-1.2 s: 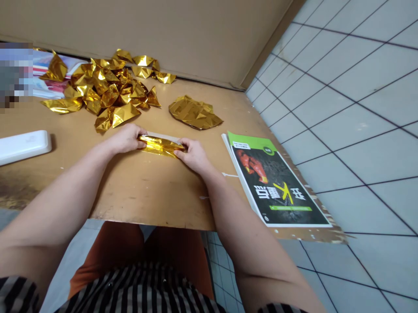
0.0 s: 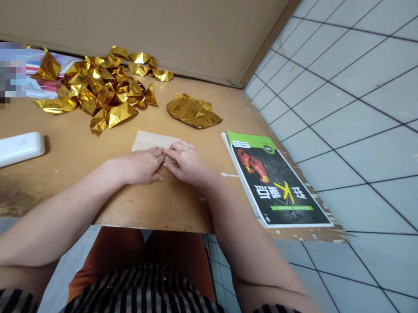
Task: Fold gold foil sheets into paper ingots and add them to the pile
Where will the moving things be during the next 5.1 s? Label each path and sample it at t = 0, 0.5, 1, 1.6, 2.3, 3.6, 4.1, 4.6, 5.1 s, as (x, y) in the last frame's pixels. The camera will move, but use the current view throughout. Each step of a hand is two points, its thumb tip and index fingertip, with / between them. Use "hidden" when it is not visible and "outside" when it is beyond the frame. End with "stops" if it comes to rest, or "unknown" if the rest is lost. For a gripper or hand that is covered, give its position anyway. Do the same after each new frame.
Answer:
left hand: (161, 178)/(167, 157) (158, 170)/(149, 162) (148, 152)/(138, 152) (142, 148)/(143, 144) (144, 147)/(150, 126) (150, 145)/(149, 146) (150, 152)/(160, 156) (146, 150)/(147, 154) (154, 153)/(149, 149)
right hand: (164, 162)/(161, 158) (168, 163)/(169, 163) (174, 158)/(176, 166) (174, 151)/(174, 152) (173, 152)/(174, 133) (172, 156)/(170, 155) (165, 160)/(160, 153) (174, 162)/(174, 161) (154, 184)/(150, 172)

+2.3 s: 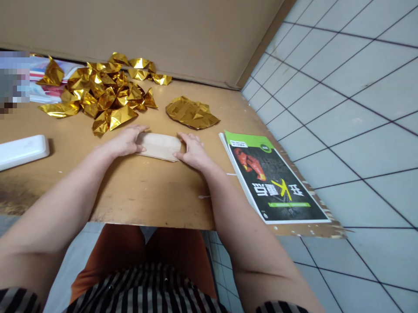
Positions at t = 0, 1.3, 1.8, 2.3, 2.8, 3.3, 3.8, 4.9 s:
gold foil sheet with beige backing: (160, 147) (162, 153) (161, 154) (161, 153) (152, 150) (162, 143) (158, 139) (156, 139)
left hand: (144, 148)/(149, 128) (150, 146)/(150, 147) (150, 153)/(160, 157) (146, 151)/(147, 155) (154, 154)/(149, 150) (153, 157)/(169, 159) (163, 159)/(166, 149) (150, 153)/(142, 151)
right hand: (173, 152)/(173, 134) (172, 156)/(170, 155) (165, 161)/(160, 153) (173, 162)/(173, 161) (154, 183)/(150, 171) (169, 156)/(158, 144) (161, 157)/(166, 150) (162, 156)/(161, 145)

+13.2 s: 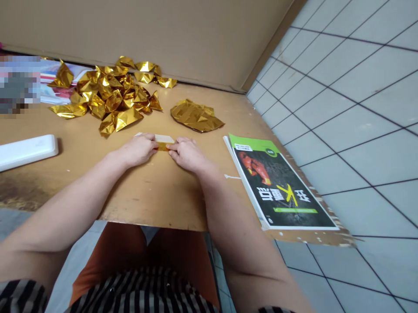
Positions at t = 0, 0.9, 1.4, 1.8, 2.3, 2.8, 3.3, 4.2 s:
left hand: (156, 149)/(157, 152) (162, 154)/(165, 152) (148, 153)/(151, 152) (156, 156)/(156, 154) (145, 154)/(146, 153) (139, 154)/(143, 154) (140, 150)/(147, 149) (151, 150)/(152, 148)
right hand: (169, 150)/(165, 151) (169, 149)/(163, 148) (170, 148)/(162, 146) (174, 146)/(168, 147) (162, 150)/(158, 146) (153, 150)/(153, 144) (150, 152)/(149, 145) (166, 146)/(164, 148)

